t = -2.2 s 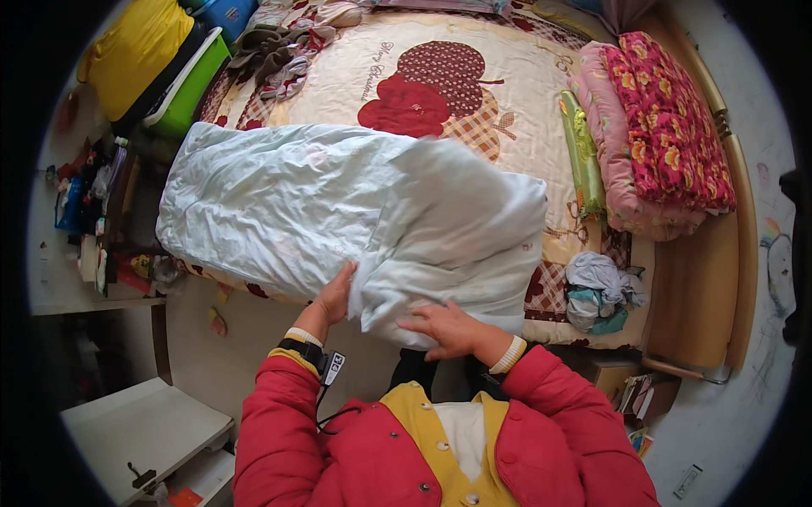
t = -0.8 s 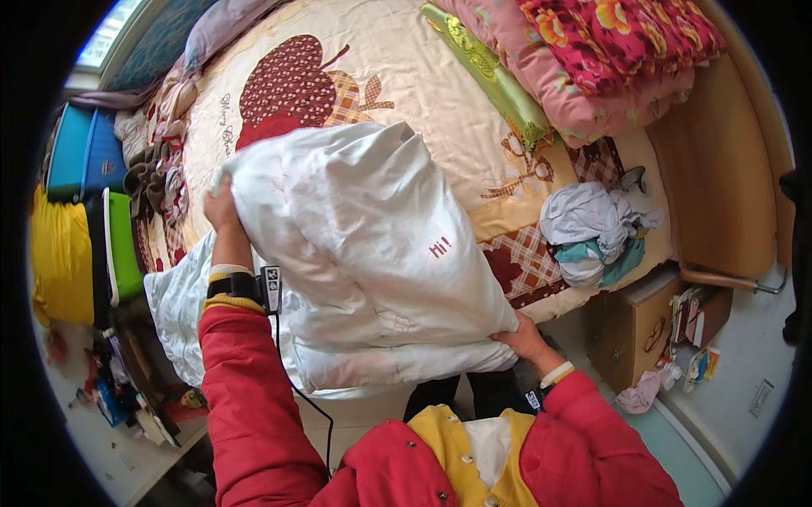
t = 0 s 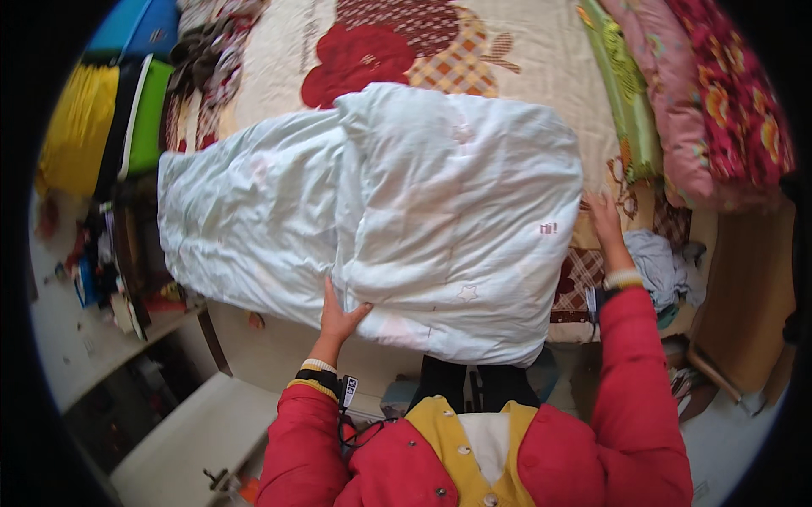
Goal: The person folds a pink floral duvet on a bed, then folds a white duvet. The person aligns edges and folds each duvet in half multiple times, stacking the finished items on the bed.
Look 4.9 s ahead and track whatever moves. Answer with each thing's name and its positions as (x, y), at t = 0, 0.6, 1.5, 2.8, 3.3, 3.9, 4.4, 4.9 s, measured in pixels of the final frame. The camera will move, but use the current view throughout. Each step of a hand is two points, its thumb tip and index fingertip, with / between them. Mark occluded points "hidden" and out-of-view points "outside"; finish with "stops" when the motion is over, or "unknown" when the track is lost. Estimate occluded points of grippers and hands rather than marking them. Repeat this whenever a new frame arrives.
white duvet: (374, 222) (348, 233) (292, 203) (246, 203) (198, 235) (291, 224) (275, 243) (317, 226)
left hand: (373, 308)/(331, 277) (382, 355)/(378, 345) (228, 335)/(230, 335) (193, 265)/(203, 262) (156, 236)/(155, 225) (245, 270)/(245, 252) (235, 299)/(238, 293) (259, 287)/(264, 265)
right hand: (581, 192)/(588, 187) (567, 287)/(567, 260) (432, 333)/(444, 300) (329, 367)/(348, 355) (329, 368)/(342, 356) (382, 418)/(394, 410) (399, 409)/(413, 402) (374, 326)/(420, 314)

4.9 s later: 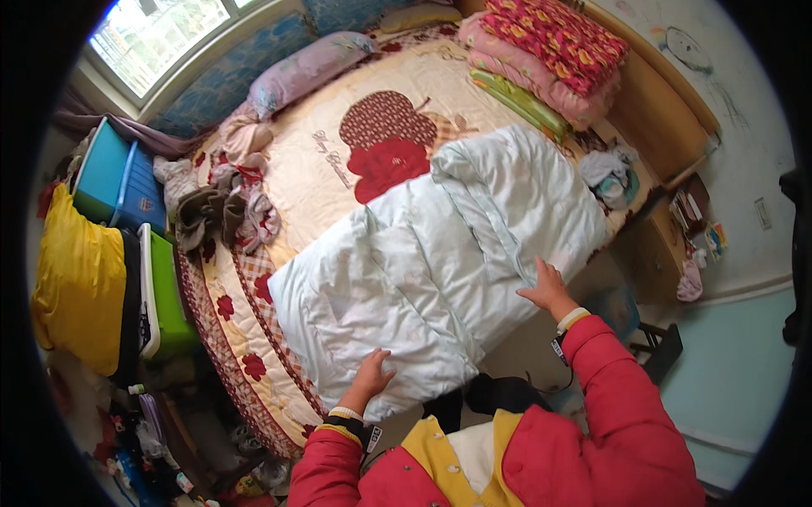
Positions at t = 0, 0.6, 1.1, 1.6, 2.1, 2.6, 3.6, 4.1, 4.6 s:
white duvet: (438, 266) (433, 250) (437, 256) (432, 260) (450, 247) (467, 236) (493, 220) (514, 216) (451, 248)
left hand: (396, 375)/(389, 353) (442, 319)/(404, 290) (434, 311)/(410, 288) (431, 316)/(406, 293) (439, 296)/(416, 267) (433, 230)/(424, 203) (475, 146)/(470, 141) (490, 139)/(474, 121) (467, 301)/(449, 270)
right hand: (522, 295)/(540, 260) (510, 255)/(513, 220) (493, 289)/(476, 267) (505, 278)/(480, 254) (499, 287)/(492, 265) (573, 257)/(582, 238) (583, 290)/(584, 285) (584, 290)/(587, 279) (583, 256)/(576, 247)

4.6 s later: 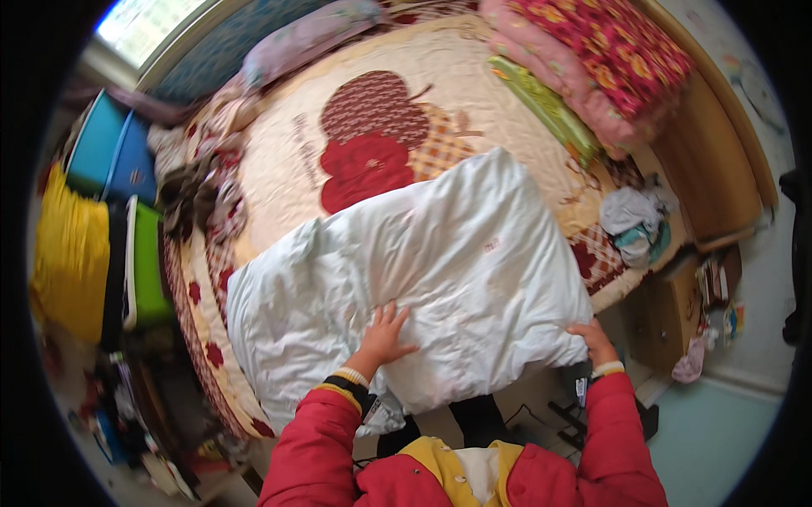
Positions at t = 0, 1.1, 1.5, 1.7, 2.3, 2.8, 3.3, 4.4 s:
white duvet: (412, 285) (279, 353) (286, 348) (295, 348) (326, 361) (335, 354) (339, 354) (302, 346)
left hand: (417, 350)/(406, 308) (258, 398)/(251, 385) (241, 338)/(223, 323) (264, 291)/(254, 273) (303, 215)/(292, 221) (320, 214)/(309, 209) (321, 207)/(317, 215) (270, 371)/(255, 346)
right hand: (571, 329)/(568, 311) (335, 401)/(320, 363) (384, 415)/(407, 383) (414, 390)/(411, 406) (392, 445)/(402, 452) (415, 415)/(420, 410) (424, 414)/(421, 411) (358, 435)/(337, 411)

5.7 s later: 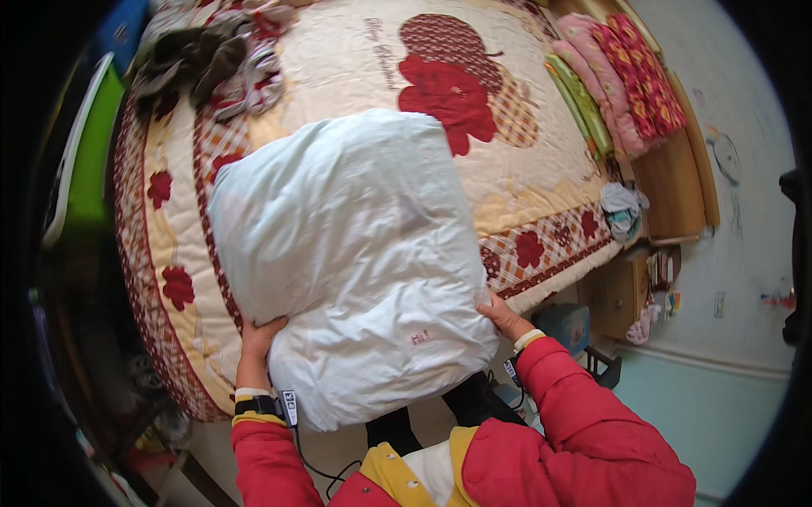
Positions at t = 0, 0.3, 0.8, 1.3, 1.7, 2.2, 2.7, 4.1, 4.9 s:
white duvet: (355, 260) (357, 261) (442, 284) (576, 272) (642, 224) (658, 208) (671, 188) (684, 89) (681, 110)
left hand: (283, 319)/(260, 300) (276, 318)/(269, 304) (328, 377)/(331, 353) (459, 358)/(444, 321) (566, 236)/(545, 202) (591, 209)/(578, 175) (631, 191)/(615, 162) (655, 80)/(638, 66) (537, 206)/(518, 214)
right hand: (475, 308)/(472, 287) (467, 329)/(460, 295) (533, 329)/(514, 302) (610, 342)/(604, 312) (649, 298)/(646, 276) (676, 267)/(671, 245) (687, 243)/(681, 225) (697, 113)/(697, 103) (648, 181)/(647, 166)

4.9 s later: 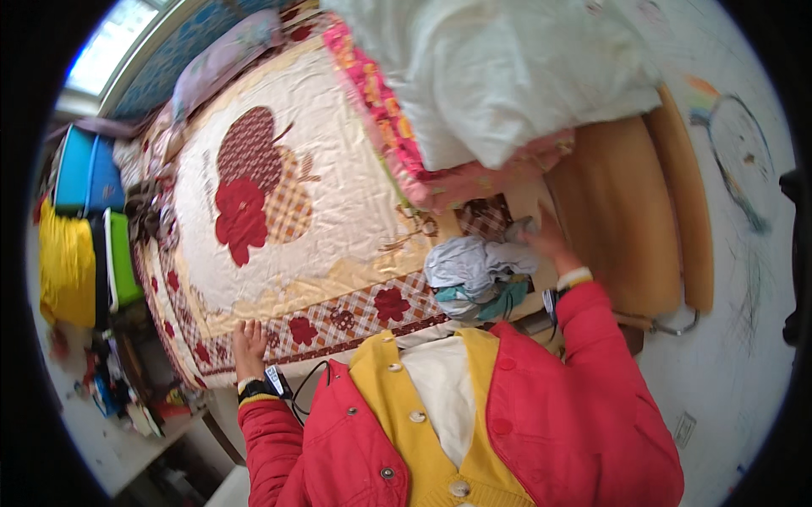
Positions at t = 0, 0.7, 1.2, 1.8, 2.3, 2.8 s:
bundle of grey and teal cloth: (478, 275) (477, 273) (498, 258) (335, 253) (335, 260) (341, 262)
dark wooden stool: (478, 435) (478, 435) (467, 436) (475, 433) (457, 433) (404, 425)
left hand: (237, 321)/(247, 318) (349, 466)/(352, 466) (444, 451)/(441, 442) (452, 456)/(453, 452) (430, 450)/(433, 448) (361, 436)/(365, 433)
right hand: (521, 232)/(539, 198) (482, 299)/(469, 251) (494, 265)/(487, 232) (329, 256)/(325, 246) (326, 266)/(310, 248) (332, 265)/(314, 244)

